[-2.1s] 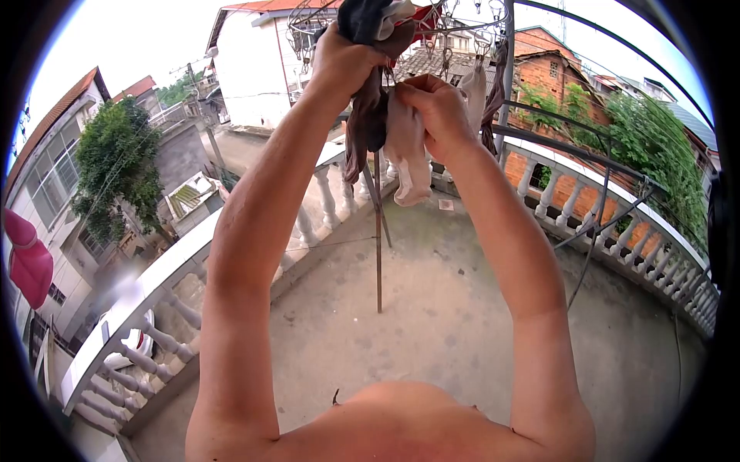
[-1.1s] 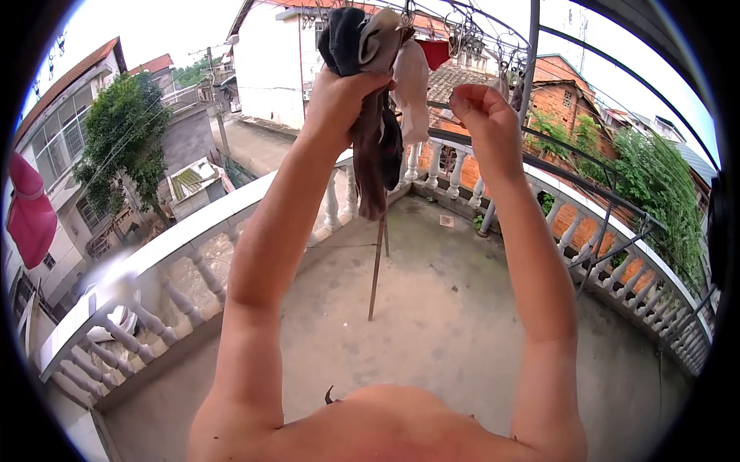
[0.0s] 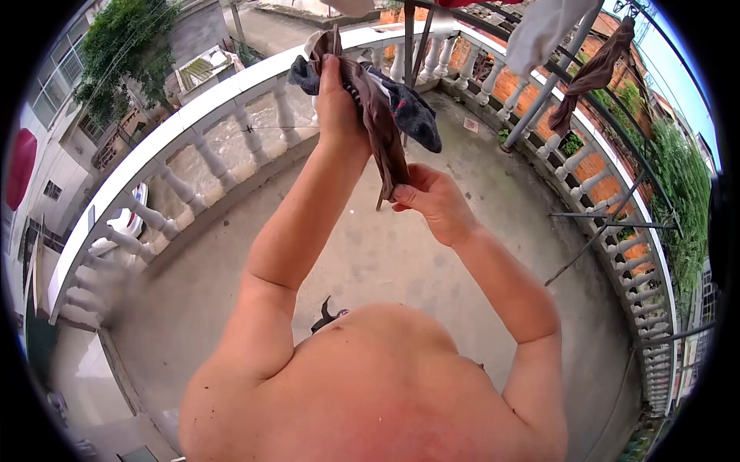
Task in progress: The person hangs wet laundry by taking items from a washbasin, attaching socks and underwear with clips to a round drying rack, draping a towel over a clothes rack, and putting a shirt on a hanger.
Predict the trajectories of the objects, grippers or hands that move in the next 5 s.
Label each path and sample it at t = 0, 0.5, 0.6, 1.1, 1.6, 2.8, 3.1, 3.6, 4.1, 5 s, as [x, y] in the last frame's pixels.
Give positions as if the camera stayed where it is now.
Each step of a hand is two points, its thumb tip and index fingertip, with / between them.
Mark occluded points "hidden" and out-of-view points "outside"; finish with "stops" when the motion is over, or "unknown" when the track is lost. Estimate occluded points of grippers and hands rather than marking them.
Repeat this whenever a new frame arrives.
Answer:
brown ribbed sock: [379, 127] [490, 154] [530, 179] [609, 146] [617, 47] [569, 89] [554, 66] [530, 73] [536, 69] [528, 117]
dark sock bundle: [376, 98] [383, 122] [404, 132] [636, 195] [630, 91] [599, 32] [577, 25] [576, 30] [574, 29] [598, 58]
left hand: [329, 57]/[359, 62] [379, 86]/[385, 96] [415, 110]/[411, 115] [656, 245]/[606, 170] [644, 75]/[635, 58] [618, 14]/[599, 7] outside [588, 1]/outside [585, 2]/[575, 1] [626, 22]/[598, 18]
right hand: [399, 185]/[397, 166] [571, 172]/[571, 162] [591, 174]/[589, 168] [647, 117]/[634, 104] unknown

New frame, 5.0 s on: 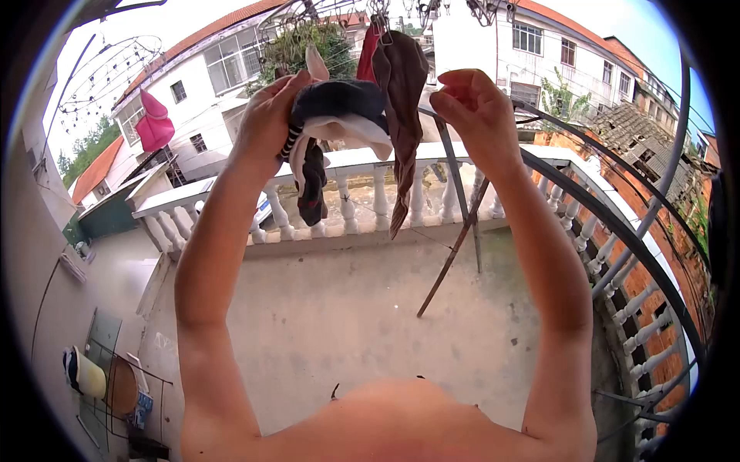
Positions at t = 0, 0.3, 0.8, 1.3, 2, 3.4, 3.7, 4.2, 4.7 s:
black and white striped sock: hidden [361, 194] [418, 256] [449, 255] [464, 244] [490, 240] [492, 226] [495, 232] [491, 210]
black and white striped sock: hidden hidden hidden hidden hidden [479, 251] [480, 234] [496, 225] [514, 215]
dark sock bundle: [333, 121] [325, 253] [365, 306] [399, 314] [390, 285] [467, 234] [459, 255] [462, 235] [483, 201]
left hand: [300, 69]/[320, 83] [294, 204]/[324, 218] [340, 259]/[384, 257] [402, 284]/[416, 273] [401, 263]/[411, 267] [476, 234]/[474, 231] [463, 245]/[469, 240] [465, 229]/[462, 220] [501, 210]/[498, 210]
right hand: [428, 99]/[439, 82] [377, 232]/[376, 189] [423, 244]/[420, 251] [459, 223]/[455, 233] [491, 222]/[489, 231] [489, 203]/[486, 207] [500, 181]/[497, 184] [493, 237]/[488, 207] [504, 175]/[503, 170]

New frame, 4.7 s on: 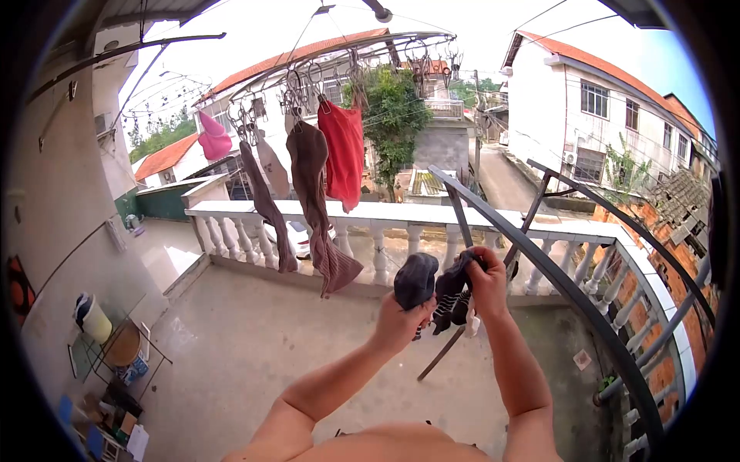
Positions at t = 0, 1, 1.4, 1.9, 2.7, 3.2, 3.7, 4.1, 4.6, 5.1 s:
black and white striped sock: [449, 295] [381, 179] [395, 198] [399, 210] [325, 192] [264, 202] stops
black and white striped sock: [467, 306] [423, 214] [431, 228] [433, 236] [426, 211] [399, 227] [403, 215] [386, 192] [373, 205] [365, 201]
dark sock bundle: [415, 285] [341, 52] [357, 84] [348, 96] [286, 89] [228, 95] [304, 42] outside [324, 42] [305, 50]
round metal clip drying rack: [335, 60] [316, 77] [339, 87] [350, 91] [314, 83] [316, 80] [373, 44] [361, 18] [350, 57] [332, 59]
left hand: [433, 300]/[433, 298] [373, 76]/[357, 78] [383, 106]/[384, 110] [378, 99]/[373, 110] [314, 111]/[302, 115] [264, 110]/[243, 112] [325, 72]/[298, 86] [321, 29]/[291, 51] [342, 77]/[316, 96] [325, 80]/[312, 87]
right hand: [466, 259]/[465, 254] [375, 115]/[369, 108] [379, 140]/[378, 134] [388, 144]/[389, 146] [423, 159]/[417, 150] [387, 152]/[384, 152] [391, 116]/[391, 133] [383, 43]/[362, 65] [323, 107]/[327, 114] [318, 117]/[322, 121]

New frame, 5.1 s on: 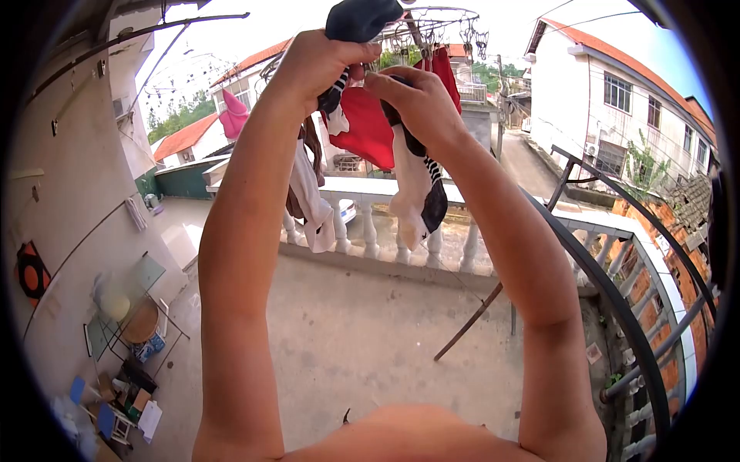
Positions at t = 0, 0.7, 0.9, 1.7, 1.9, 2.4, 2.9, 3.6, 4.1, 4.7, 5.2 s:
black and white striped sock: [415, 167] [401, 182] [402, 188] [345, 112] stops
dark sock bundle: [361, 23] [359, 38] [359, 40] [334, 71] [387, 145] [483, 162] [496, 130] [485, 158] [471, 149] stops
round metal clip drying rack: [382, 35] [397, 40] [398, 41] [380, 39] [380, 39] [380, 39] [404, 37] [382, 45] [374, 53] [374, 49] [379, 49]
left hand: [380, 52]/[366, 58] [384, 58]/[376, 69] [379, 62]/[371, 72] [365, 105]/[345, 96] [399, 195]/[383, 166] [445, 226]/[436, 190] [502, 71]/[484, 62] [470, 47]/[458, 69] [452, 50]/[446, 66] [451, 43]/[447, 48] [466, 55]/[464, 57]
right hand: [372, 86]/[373, 91] [389, 97]/[388, 96] [389, 103]/[391, 100] [400, 105]/[407, 96] [406, 117]/[398, 109] [497, 82]/[485, 88] [500, 56]/[491, 62] [480, 95]/[473, 101] [466, 85]/[462, 92] [462, 87]/[461, 93] [467, 93]/[465, 99]

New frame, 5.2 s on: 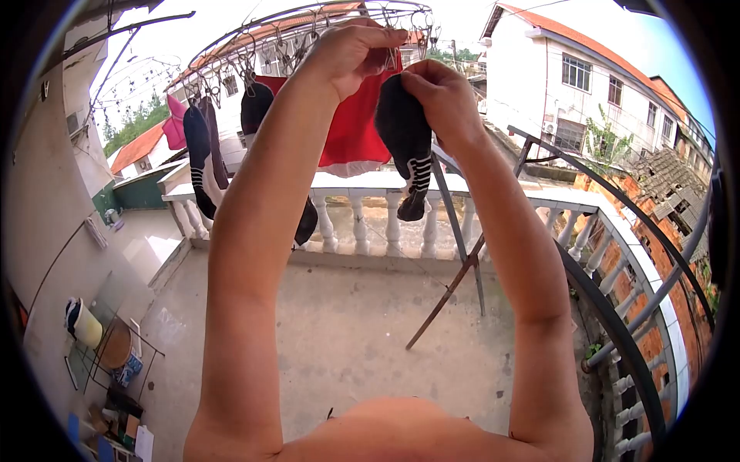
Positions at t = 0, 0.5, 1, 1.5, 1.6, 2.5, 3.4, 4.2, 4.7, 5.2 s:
light gray towel: hidden hidden hidden [69, 310] [69, 310] [69, 310] [64, 304] [49, 291] [28, 314] hidden
left hand: [401, 33]/[399, 36] [404, 32]/[400, 35] [408, 53]/[389, 54] [280, 384]/[287, 367] [249, 403]/[251, 390] [155, 426]/[159, 431] [104, 393]/[106, 394] [119, 368]/[123, 370] [114, 388]/[120, 396] unknown
right hand: [402, 76]/[402, 82] [414, 74]/[414, 74] [422, 70]/[420, 65] [428, 285]/[429, 290] [418, 341]/[422, 340] [192, 306]/[195, 307] [72, 297]/[70, 296] [44, 286]/[42, 288] unknown

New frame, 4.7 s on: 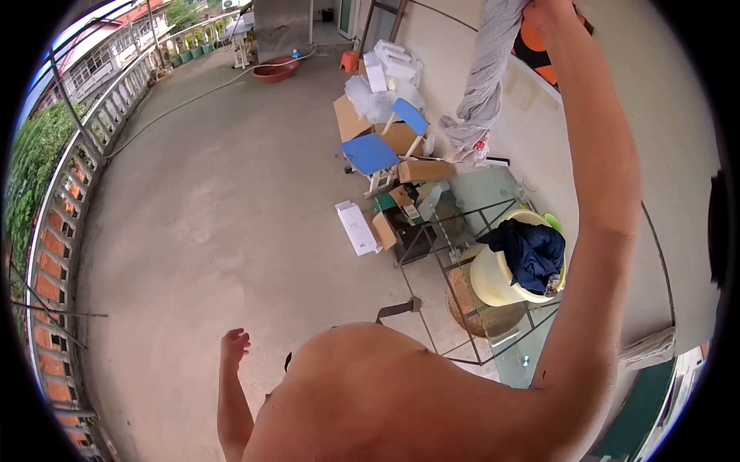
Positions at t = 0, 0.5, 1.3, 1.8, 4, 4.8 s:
light gray towel: [486, 81] [133, 162] [69, 306] [66, 341] hidden hidden
left hand: [246, 335]/[243, 331] [130, 261]/[111, 243] [38, 302]/[32, 294] [31, 314]/[30, 314] unknown
right hand: outside [114, 82]/[116, 85] [83, 246]/[88, 254] [46, 317]/[46, 319] unknown

